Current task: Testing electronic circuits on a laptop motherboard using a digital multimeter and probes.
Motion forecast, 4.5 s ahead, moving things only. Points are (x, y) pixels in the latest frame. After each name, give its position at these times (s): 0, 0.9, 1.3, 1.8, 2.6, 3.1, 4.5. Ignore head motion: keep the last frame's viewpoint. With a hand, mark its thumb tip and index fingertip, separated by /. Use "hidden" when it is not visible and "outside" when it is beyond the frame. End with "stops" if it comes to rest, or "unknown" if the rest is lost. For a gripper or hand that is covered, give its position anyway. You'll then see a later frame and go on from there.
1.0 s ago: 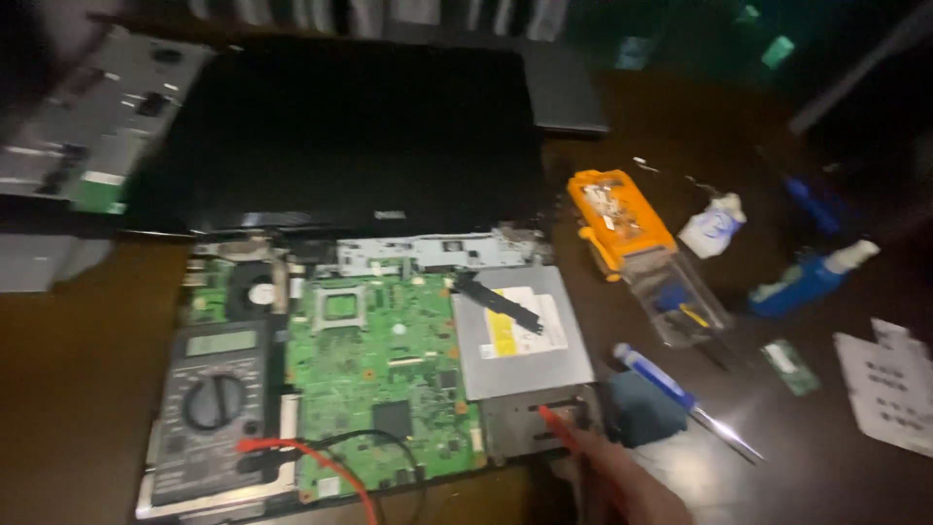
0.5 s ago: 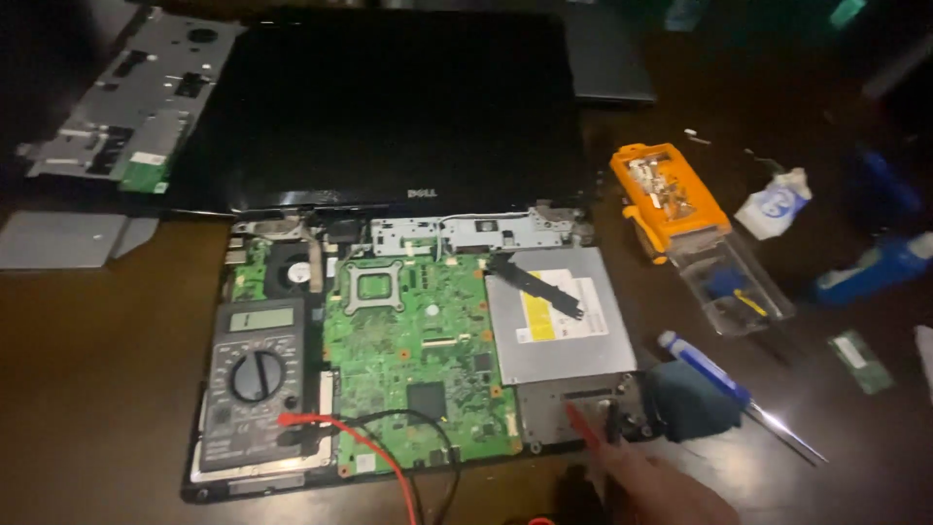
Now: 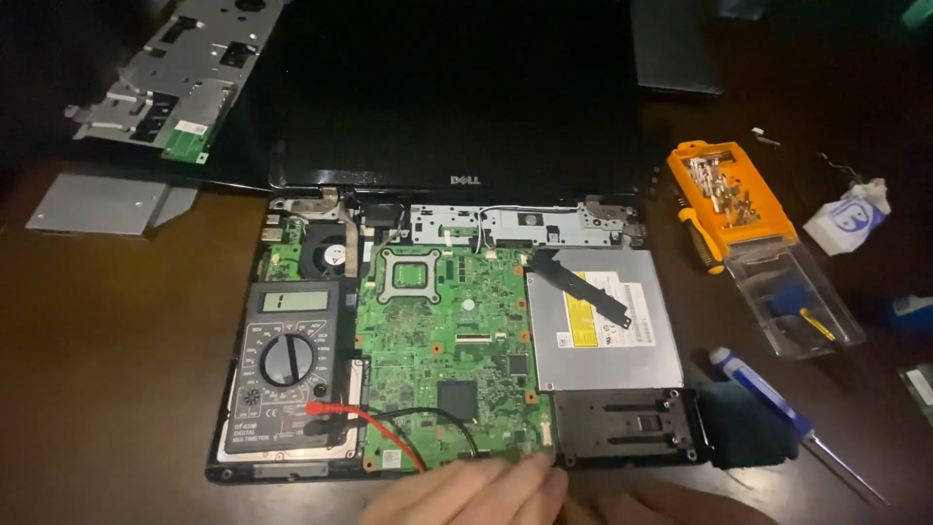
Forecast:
red multimeter probe: (621, 406) (602, 321) (599, 335) (599, 334) (596, 336) (595, 337) (596, 344)
black multimeter probe: hidden (478, 446) (464, 412) (486, 436) (488, 428) hidden (479, 437)
left hand: (566, 496)/(577, 473) (515, 425)/(518, 387) (512, 399)/(511, 390) (521, 404)/(519, 390) (519, 409)/(520, 387) (519, 411)/(518, 387) (516, 410)/(515, 381)

